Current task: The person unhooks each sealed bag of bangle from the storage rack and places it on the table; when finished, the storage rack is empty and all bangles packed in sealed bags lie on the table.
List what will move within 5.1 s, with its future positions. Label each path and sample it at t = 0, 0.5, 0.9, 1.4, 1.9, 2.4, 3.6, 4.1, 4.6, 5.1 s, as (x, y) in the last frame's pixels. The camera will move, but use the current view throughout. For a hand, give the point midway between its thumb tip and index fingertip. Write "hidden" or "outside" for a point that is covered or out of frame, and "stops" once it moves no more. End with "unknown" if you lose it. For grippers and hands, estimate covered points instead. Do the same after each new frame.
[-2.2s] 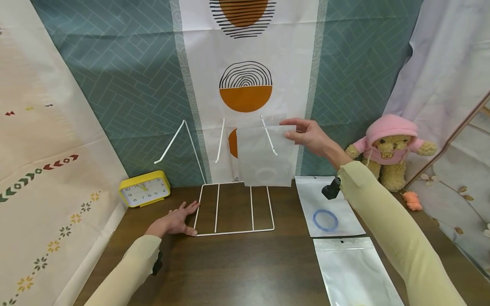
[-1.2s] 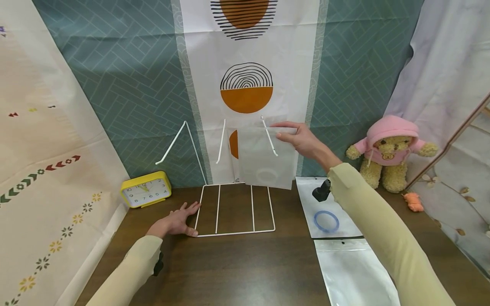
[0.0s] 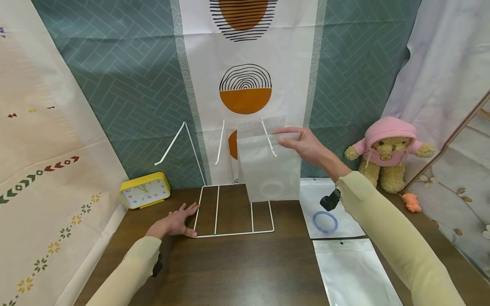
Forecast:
silver sealed bag with a white bangle: (271, 167) (271, 171) (273, 176) (275, 181) (276, 184) (277, 186) (294, 216) (293, 236) (290, 278) (285, 267)
right hand: (274, 138) (275, 141) (277, 145) (280, 150) (281, 153) (284, 155) (306, 185) (307, 208) (307, 247) (291, 221)

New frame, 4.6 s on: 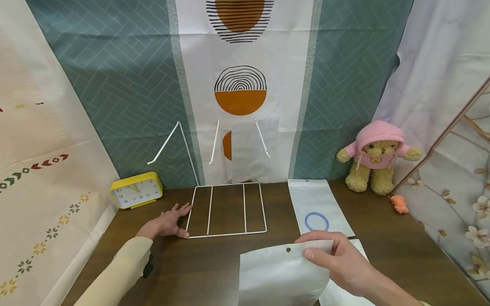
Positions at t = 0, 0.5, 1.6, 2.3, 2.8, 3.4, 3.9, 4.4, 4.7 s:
silver sealed bag with a white bangle: (282, 278) (277, 267) (275, 278) (277, 282) (276, 281) (277, 282) (276, 283) (275, 276) (275, 276)
right hand: (299, 247) (284, 222) (276, 236) (276, 240) (274, 240) (275, 239) (274, 238) (281, 197) (286, 159)

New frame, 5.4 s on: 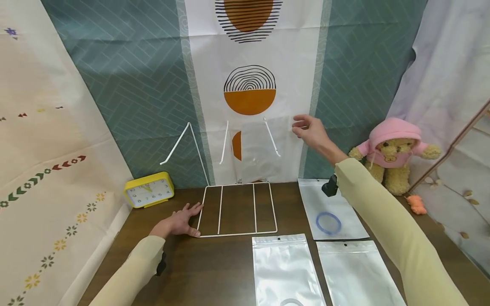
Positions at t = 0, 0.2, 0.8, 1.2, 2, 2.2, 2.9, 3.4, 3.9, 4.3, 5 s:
right hand: (291, 123) (290, 121) (288, 122) (284, 125) (277, 121) (276, 122) (273, 124) stops

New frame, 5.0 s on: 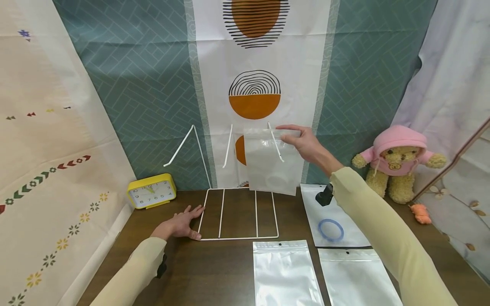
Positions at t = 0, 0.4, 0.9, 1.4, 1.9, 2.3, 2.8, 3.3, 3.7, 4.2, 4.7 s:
silver sealed bag with a pale bangle: (273, 161) (274, 164) (277, 169) (279, 175) (281, 180) (282, 185) (283, 190) (284, 193) (284, 198) (282, 206) (264, 220)
right hand: (276, 133) (278, 135) (280, 139) (283, 144) (286, 150) (286, 153) (288, 157) (290, 160) (291, 162) (292, 175) (276, 190)

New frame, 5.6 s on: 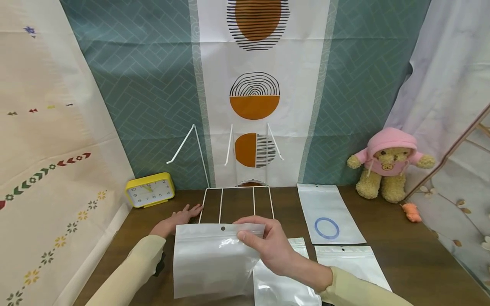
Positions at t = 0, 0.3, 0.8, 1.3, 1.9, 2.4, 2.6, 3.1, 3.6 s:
silver sealed bag with a pale bangle: (216, 261) (211, 268) (213, 272) (215, 280) stops
right hand: (232, 230) (226, 233) (224, 234) (222, 244) (221, 246) (224, 245) (226, 245) (227, 248) (239, 238)

